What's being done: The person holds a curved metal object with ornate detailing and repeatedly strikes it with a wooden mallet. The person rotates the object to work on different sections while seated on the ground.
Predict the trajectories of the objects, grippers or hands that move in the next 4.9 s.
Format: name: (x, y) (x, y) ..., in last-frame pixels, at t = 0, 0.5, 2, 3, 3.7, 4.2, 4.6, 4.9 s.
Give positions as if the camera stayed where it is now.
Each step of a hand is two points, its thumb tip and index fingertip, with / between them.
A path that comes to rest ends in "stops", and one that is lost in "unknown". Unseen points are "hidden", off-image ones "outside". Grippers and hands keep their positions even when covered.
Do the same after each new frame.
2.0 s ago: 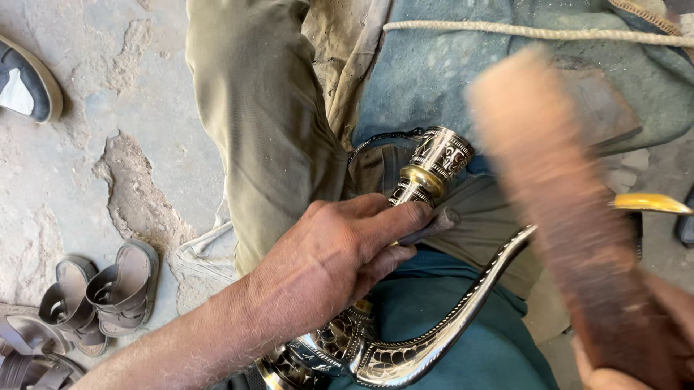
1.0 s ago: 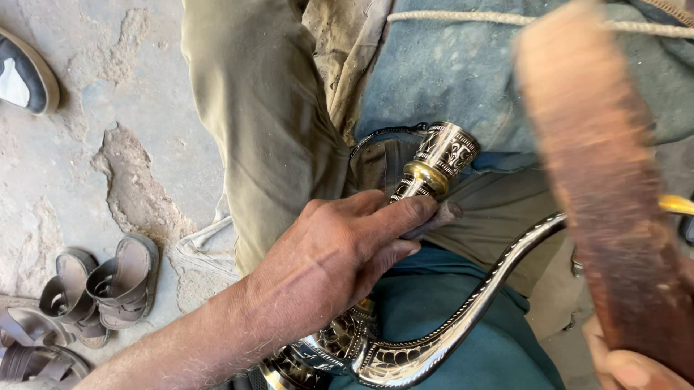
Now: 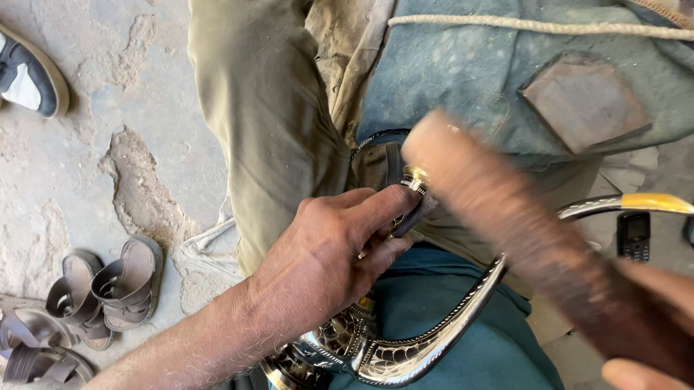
ornate metal ewer with curved spout: (360, 287) (363, 290) (359, 295) (351, 273) (352, 282) stops
wooden mallet stick: (542, 244) (682, 174) (621, 212) (522, 191) (647, 346) (550, 305) (541, 304) (573, 289)
small metal chisel: (410, 219) (420, 227) (397, 245) (366, 188) (429, 245) stops
left hand: (405, 250)/(419, 209) (407, 252)/(422, 211) (397, 262)/(409, 224) (376, 227)/(369, 205) (416, 265)/(454, 233) (409, 268)/(458, 232) (410, 266)/(459, 229) (411, 270)/(465, 233)
right hand: (583, 339)/(584, 258) (590, 353)/(597, 281) (592, 336)/(592, 284) (492, 282)/(501, 224) (580, 315)/(604, 279) (577, 339)/(601, 302) (575, 342)/(600, 304) (571, 344)/(595, 307)

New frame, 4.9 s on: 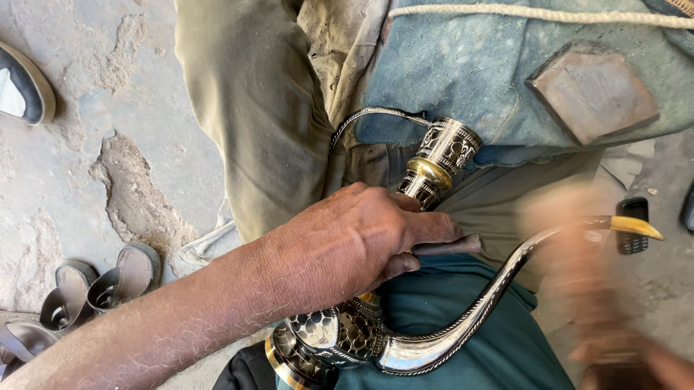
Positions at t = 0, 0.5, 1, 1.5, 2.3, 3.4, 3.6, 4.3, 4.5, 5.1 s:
wooden mallet stick: (580, 287) (557, 302) (629, 283) (659, 289) (547, 302) (581, 287) (572, 291) (579, 286) (654, 288) (675, 278)
small metal chisel: (442, 247) (441, 246) (444, 245) (443, 244) (432, 249) (449, 235) (449, 237) (454, 237) stops
left hand: (426, 274)/(480, 235) (425, 273)/(474, 232) (424, 272)/(467, 233) (430, 273)/(469, 233) (418, 275)/(456, 239) (434, 265)/(477, 223) (434, 266)/(475, 231) (431, 261)/(477, 219) (431, 260)/(479, 219) (434, 266)/(478, 230)
right hand: (581, 343)/(603, 305) (581, 346)/(601, 305) (583, 346)/(598, 303) (583, 350)/(598, 306) (589, 355)/(597, 308) (571, 343)/(590, 313) (575, 342)/(596, 313) (587, 337)/(608, 312) (585, 330)/(606, 310) (605, 340)/(627, 314)

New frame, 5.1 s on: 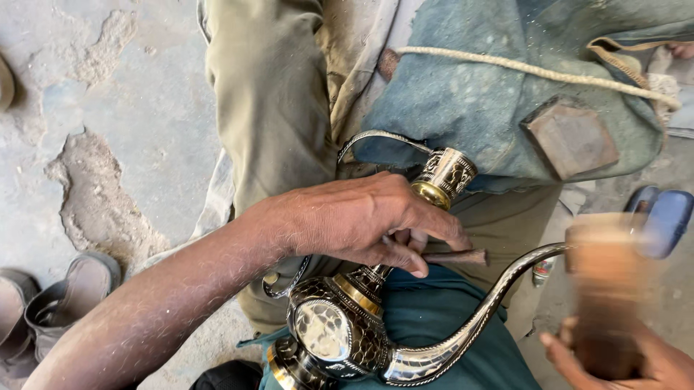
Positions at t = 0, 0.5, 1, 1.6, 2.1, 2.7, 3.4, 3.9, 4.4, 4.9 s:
ornate metal ewer with curved spout: (362, 289) (364, 290) (363, 293) (364, 298) (363, 298) (362, 297) (366, 305) stops
wooden mallet stick: (607, 295) (608, 300) (651, 351) (589, 310) (577, 321) (597, 323) (575, 303) (514, 294) (507, 288) (487, 288)
small metal chisel: (448, 257) (447, 260) (455, 268) (451, 272) (451, 270) (453, 273) (440, 261) (435, 259) stops
left hand: (428, 282)/(467, 251) (428, 283)/(472, 256) (436, 285)/(475, 257) (437, 276)/(471, 256) (432, 289)/(481, 264) (432, 289)/(478, 266) (396, 284)/(434, 250) (401, 281)/(439, 247) (411, 282)/(444, 246) (414, 285)/(448, 250)
right hand: (554, 349)/(571, 327) (563, 344)/(581, 329) (576, 341)/(597, 341) (531, 352)/(550, 333) (528, 365)/(550, 340) (532, 367)/(549, 335) (506, 365)/(521, 329) (506, 359)/(520, 327) (499, 360)/(512, 327) (498, 351)/(519, 313)

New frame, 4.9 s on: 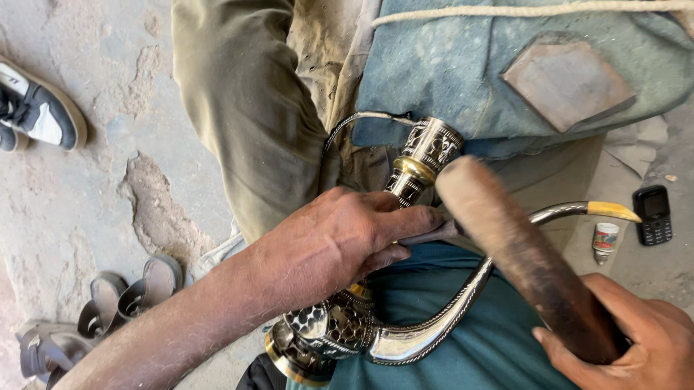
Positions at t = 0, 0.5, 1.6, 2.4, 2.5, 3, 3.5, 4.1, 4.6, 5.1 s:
wooden mallet stick: (528, 263) (547, 234) (509, 253) (666, 219) (588, 250) (638, 236) (681, 230) (585, 253) (591, 263) outside
small metal chisel: (427, 235) (433, 238) (434, 246) (423, 222) (422, 224) (426, 223) (425, 228) (426, 233) (426, 235) (432, 235)
left hand: (410, 260)/(445, 221) (414, 259)/(456, 224) (416, 261)/(454, 231) (408, 254)/(444, 208) (408, 255)/(444, 207) (410, 257)/(444, 211) (414, 258)/(453, 216) (412, 260)/(453, 219) (414, 261)/(450, 226) (415, 263)/(455, 228)
right hand: (545, 333)/(570, 289) (539, 321)/(559, 286) (534, 337)/(553, 291) (616, 301)/(630, 262) (623, 308)/(635, 260) (606, 308)/(621, 262) (614, 301)/(631, 260) (608, 304)/(624, 257) (637, 308)/(660, 278) (662, 302)/(680, 303)

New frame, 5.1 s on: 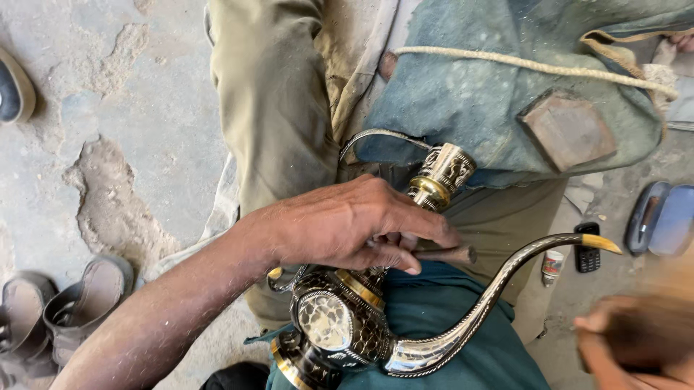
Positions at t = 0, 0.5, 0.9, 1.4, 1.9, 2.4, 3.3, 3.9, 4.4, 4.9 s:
wooden mallet stick: (659, 320) (630, 358) (577, 292) (610, 341) (559, 297) (569, 281) (627, 272) (625, 366) (612, 297) (666, 357)
small metal chisel: (438, 255) (444, 247) (448, 252) (440, 248) (440, 252) (441, 244) (436, 237) (408, 214) (458, 266) (461, 275)
left hand: (422, 280)/(460, 250) (432, 273)/(466, 243) (427, 274)/(469, 241) (424, 273)/(450, 238) (428, 276)/(462, 241) (422, 269)/(450, 240) (414, 265)/(439, 231) (412, 249)/(418, 213) (426, 284)/(471, 259) (425, 289)/(474, 266)
right hand: (589, 321)/(603, 322) (574, 322)/(603, 310) (553, 337)/(575, 313) (560, 337)/(587, 314) (560, 337)/(582, 303) (549, 338)/(575, 308) (553, 333)/(572, 312) (551, 325)/(574, 309) (548, 339)/(573, 323) (571, 338)/(597, 317)

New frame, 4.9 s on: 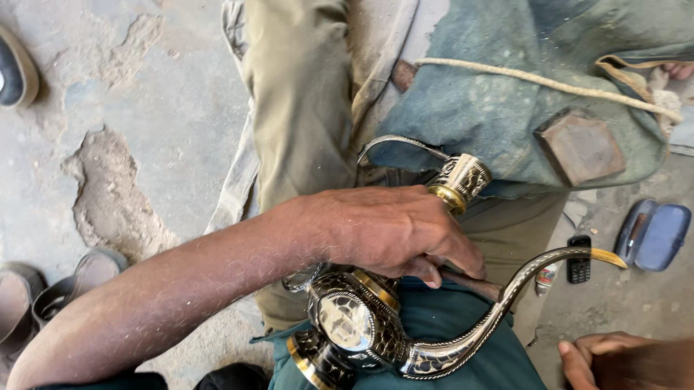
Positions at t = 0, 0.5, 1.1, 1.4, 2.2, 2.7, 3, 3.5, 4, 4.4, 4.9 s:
ornate metal ewer with curved spout: (380, 286) (382, 287) (353, 265) (397, 285) (364, 274) (367, 279) (373, 282) (372, 283) (374, 283) (372, 284) (369, 285)
wooden mallet stick: (651, 368) (642, 313) (569, 256) (549, 248) (550, 239) (613, 236) (638, 233) (575, 224) (577, 209) (547, 230) (570, 229)
small metal chisel: (470, 284) (455, 232) (423, 316) (376, 310) (364, 192) (441, 172) (464, 186) (468, 192) (471, 190) (471, 188) (467, 191)
left hand: (434, 296)/(482, 275) (445, 267)/(473, 242) (416, 330)/(429, 291) (413, 302)/(410, 249) (358, 214)/(370, 191) (440, 208)/(436, 189) (455, 216)/(480, 173) (456, 222)/(477, 179) (458, 222)/(483, 176) stops
right hand: (562, 348)/(586, 328) (555, 317)/(575, 313) (506, 276)/(519, 269) (498, 262)/(505, 260) (494, 269)/(508, 258) (529, 283)/(552, 260) (547, 285)/(567, 264) (580, 267)/(602, 210) (578, 271)/(582, 234) (574, 273)/(579, 231) (586, 262)/(594, 214)

